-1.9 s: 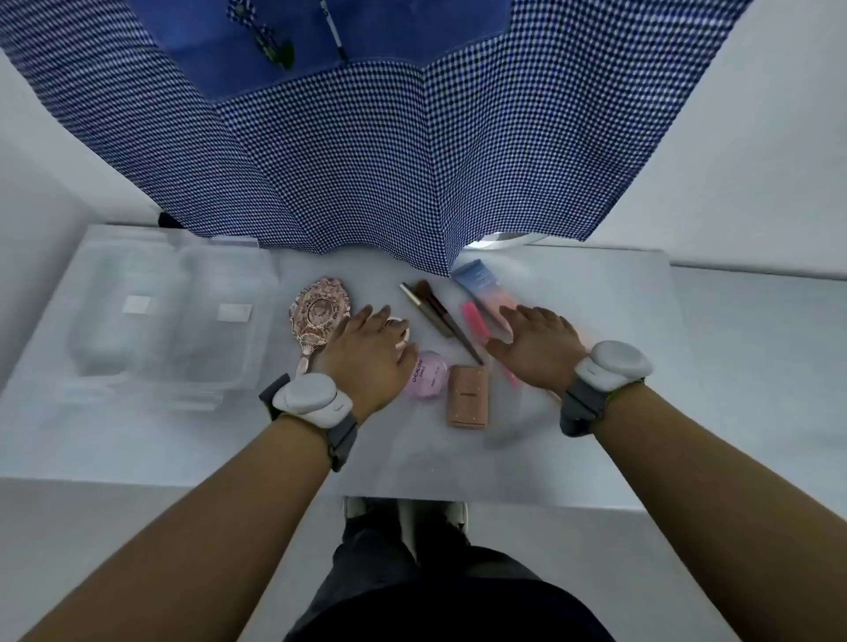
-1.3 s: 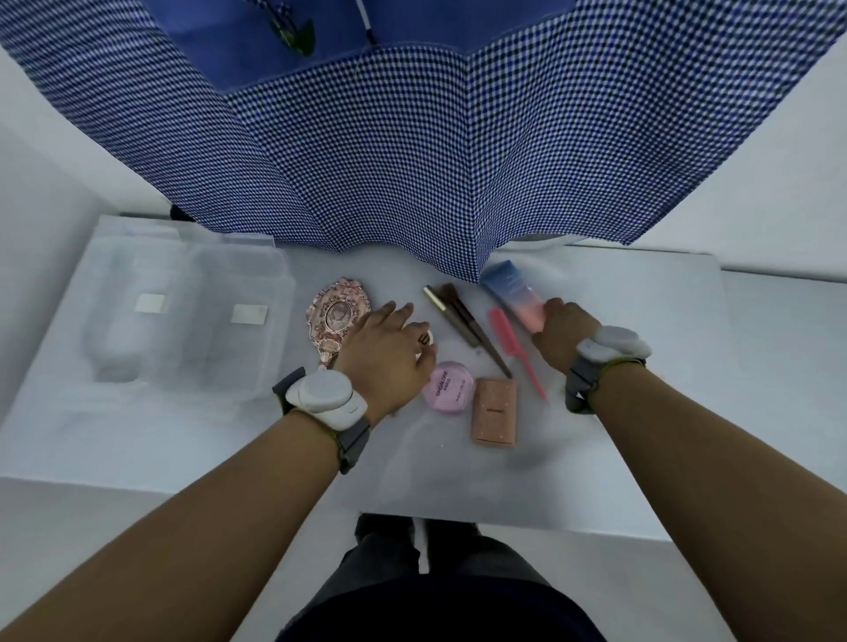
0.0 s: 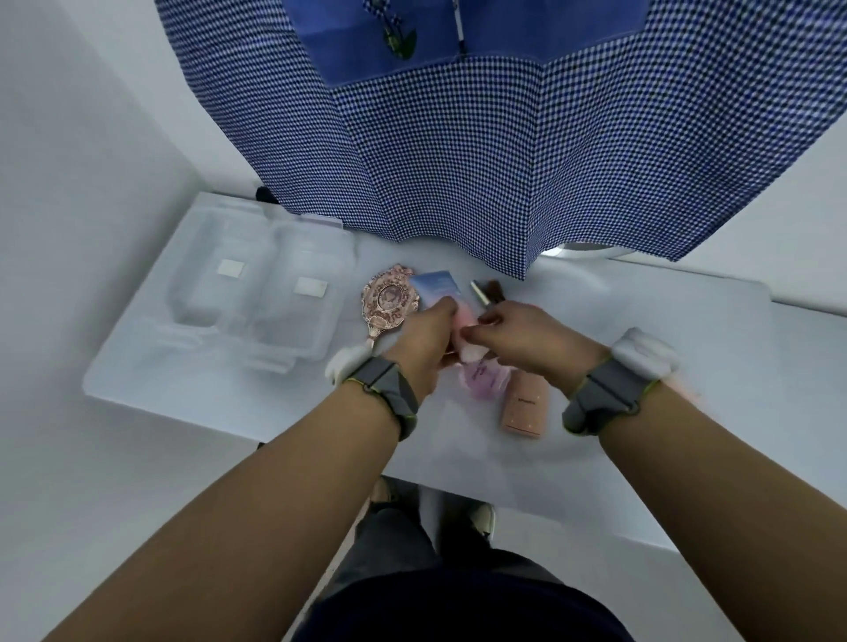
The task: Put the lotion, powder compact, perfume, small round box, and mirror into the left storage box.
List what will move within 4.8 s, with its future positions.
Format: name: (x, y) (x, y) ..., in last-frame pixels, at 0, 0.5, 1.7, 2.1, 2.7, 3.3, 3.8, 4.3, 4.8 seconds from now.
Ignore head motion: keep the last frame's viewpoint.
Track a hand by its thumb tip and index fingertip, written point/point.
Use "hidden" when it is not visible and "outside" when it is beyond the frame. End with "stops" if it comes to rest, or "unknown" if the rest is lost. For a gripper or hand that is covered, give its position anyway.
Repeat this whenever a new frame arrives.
blue and pink lotion tube: (449, 311) (313, 268) (340, 295) (351, 296) (344, 304) stops
tan rectangular compact: (524, 404) (524, 404) (524, 404) (524, 404) (524, 404) (525, 401) (529, 387) (471, 338) (346, 292)
left hand: (453, 309)/(464, 319) (309, 255)/(321, 283) (341, 287)/(332, 283) (353, 295)/(339, 296) (350, 293)/(337, 280) (494, 391)/(483, 355) (494, 383)/(486, 349) (460, 329)/(454, 325) (330, 283)/(331, 281)
right hand: (456, 328)/(472, 340) (426, 309)/(434, 318) (471, 343)/(467, 346) (509, 352)/(516, 354) (540, 388)/(547, 397) (515, 401)/(538, 402) (526, 378)/(539, 388) (468, 344)/(470, 352) (408, 314)/(403, 313)

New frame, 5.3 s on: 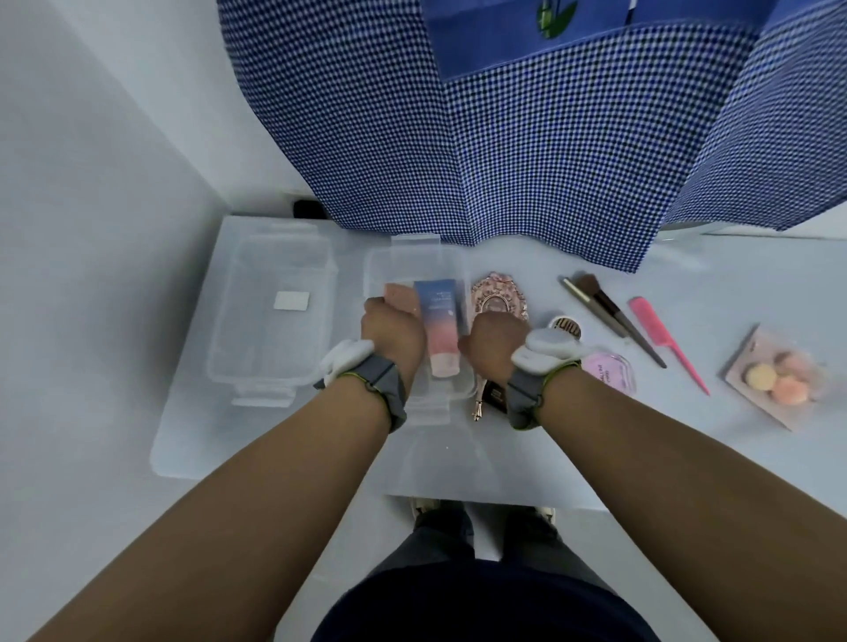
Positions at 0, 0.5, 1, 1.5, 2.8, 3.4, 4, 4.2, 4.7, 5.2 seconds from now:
tan rectangular compact: (401, 302) (405, 294) (422, 277) (417, 291) stops
black square compact: (494, 396) (494, 396) (494, 396) (494, 396) (509, 369) (427, 339) (425, 349) (428, 350) (425, 362) (425, 362)
left hand: (400, 297)/(393, 313) (400, 306)/(389, 296) (419, 304)/(412, 287) (419, 324)/(418, 284) (421, 321)/(422, 296) (418, 327)/(406, 306) (409, 352)/(398, 331) (402, 345)/(397, 331) (397, 354)/(395, 340) (415, 337)/(413, 317)
right hand: (467, 334)/(474, 348) (475, 347)/(485, 362) (464, 351)/(480, 361) (522, 339)/(521, 346) (503, 400)/(519, 353) (449, 362)/(446, 303) (514, 362)/(503, 334) (541, 366)/(530, 342) (597, 363)/(602, 347) (587, 407)/(598, 359)

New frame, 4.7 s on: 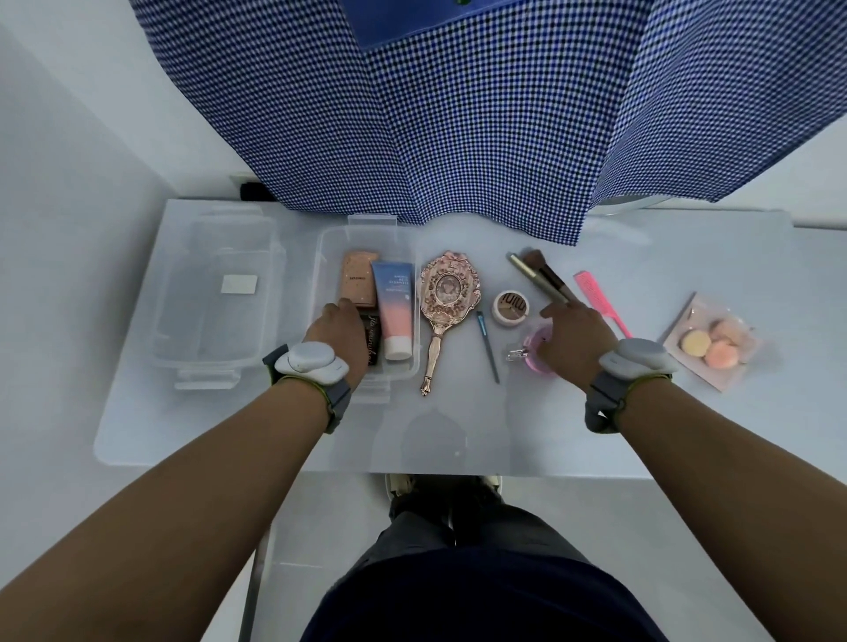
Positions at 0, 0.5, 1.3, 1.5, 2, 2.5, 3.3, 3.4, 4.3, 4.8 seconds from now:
pink round perfume bottle: (537, 351) (538, 350) (414, 294) (369, 269) (368, 261) (365, 261) (363, 286) stops
small round cosmetic box: (511, 307) (511, 307) (511, 307) (511, 307) (511, 307) (509, 305) (500, 312) (500, 313) (373, 312) (368, 329)
left hand: (343, 333)/(342, 320) (358, 315)/(358, 295) (413, 295)/(411, 291) (367, 270)/(366, 268) (362, 267)/(351, 262) (360, 268)/(344, 247) (350, 272)/(344, 240) (348, 277)/(343, 240) (372, 313)/(366, 305) (351, 331)/(342, 316)
right hand: (538, 336)/(544, 320) (530, 379)/(542, 333) (398, 317)/(427, 278) (425, 303)/(448, 270) (506, 318)/(513, 317) (512, 327)/(517, 295) (502, 328)/(506, 298) (501, 330)/(506, 300) (375, 330)/(380, 287) (458, 317)/(454, 294)

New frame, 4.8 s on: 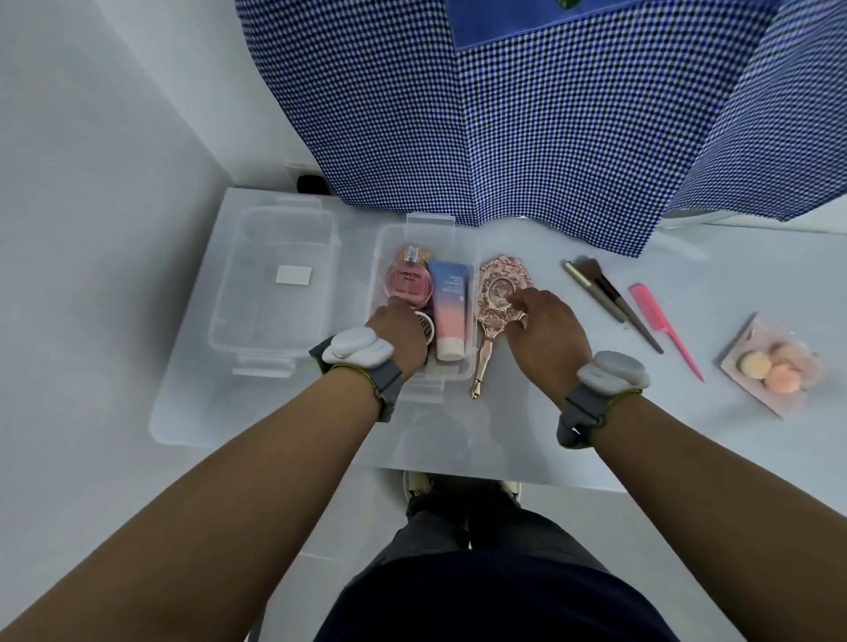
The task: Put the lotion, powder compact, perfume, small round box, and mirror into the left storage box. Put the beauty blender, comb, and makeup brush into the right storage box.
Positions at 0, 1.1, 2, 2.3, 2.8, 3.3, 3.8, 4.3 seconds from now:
ornate rose-gold hand mirror: (500, 302) (502, 301) (456, 264) (432, 281) (434, 287) stops
clear plastic storage box: (277, 283) (277, 283) (277, 283) (277, 283) (277, 283) (283, 280) (330, 255) (472, 253)
thin blue makeup brush: (546, 338) (546, 338) (546, 338) (546, 338) (546, 338) (546, 338) (546, 338) (567, 343)
left hand: (405, 328)/(395, 313) (408, 329)/(403, 323) (395, 310)/(395, 291) (355, 300)/(358, 279) (245, 291)/(221, 260) (234, 291)/(224, 283) (264, 261)/(258, 246) (402, 255)/(397, 244)
right hand: (517, 322)/(512, 298) (484, 352)/(491, 362) (465, 326)/(472, 331) (444, 332)/(448, 336) (446, 336)/(452, 336) (469, 306)/(475, 326) (542, 347)/(561, 358) (546, 357)/(551, 360)

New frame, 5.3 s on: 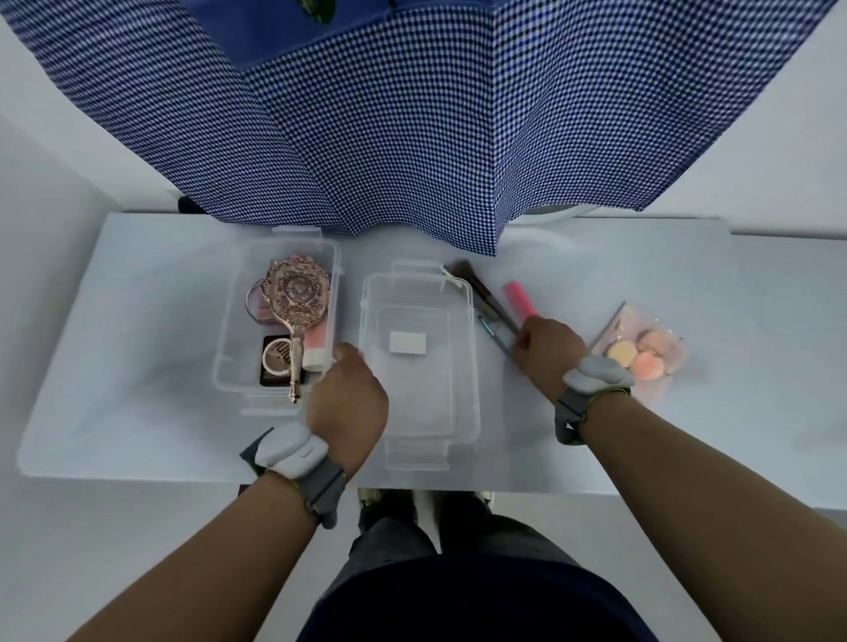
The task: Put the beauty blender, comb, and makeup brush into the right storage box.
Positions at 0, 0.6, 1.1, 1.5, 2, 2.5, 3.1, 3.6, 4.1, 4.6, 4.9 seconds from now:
clear plastic storage box: (418, 360) (419, 345) stops
packet of makeup sponges: (639, 351) (627, 343) (609, 360) (516, 299) (419, 321) (430, 330) (444, 326) (427, 316) (415, 313) stops
pink tail comb: (521, 302) (521, 302) (521, 302) (521, 302) (521, 302) (521, 302) (521, 302) (531, 306) (522, 305) (446, 320) (446, 322)
left hand: (358, 365)/(347, 350) (369, 362)/(361, 347) (367, 355)/(361, 341) (384, 315)/(369, 298) (378, 305)/(382, 286) (418, 287)/(432, 282) (442, 325)/(444, 301) (440, 351)/(450, 305) (442, 330)/(441, 307) (442, 332)/(459, 346) (457, 361)/(458, 356)
right hand: (518, 341)/(525, 342) (596, 353)/(642, 328) (606, 316)/(620, 323) (554, 239)/(555, 264) (474, 283)/(471, 283) (507, 294)/(508, 285) (541, 323)/(552, 322) (530, 330)/(547, 340) (532, 316)/(538, 332) (454, 330)/(455, 331) (457, 331)/(450, 339)

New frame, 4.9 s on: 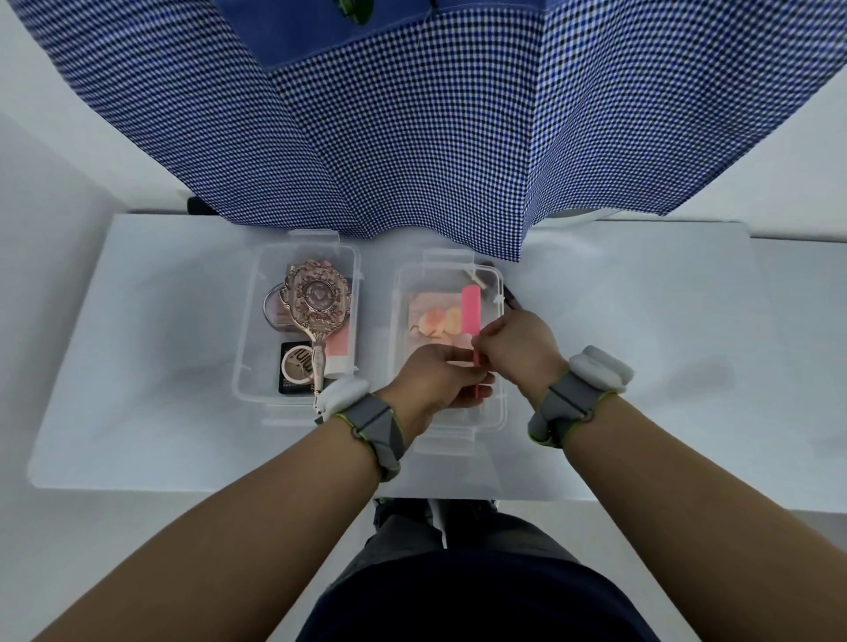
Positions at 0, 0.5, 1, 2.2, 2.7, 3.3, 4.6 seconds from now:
large brown makeup brush: (510, 298) (510, 298) (512, 301) (493, 321) (457, 344) (482, 352) (480, 355)
thin blue makeup brush: (530, 346) (530, 346) (530, 346) (530, 346) (530, 346) (519, 337) (458, 354)
gold cosmetic pencil: (478, 281) (478, 281) (478, 281) (478, 281) (478, 281) (478, 281) (495, 294)
left hand: (485, 371)/(484, 365) (478, 375)/(478, 379) (481, 359)/(469, 368) (490, 322)/(500, 346) (466, 342)/(468, 364) (482, 361)/(466, 358) (462, 383)/(466, 386)
right hand: (483, 339)/(477, 348) (524, 321)/(546, 329) (524, 321)/(540, 324) (500, 350)/(496, 365) (540, 332)/(539, 344) (534, 354)/(534, 357) (525, 319)/(527, 322)

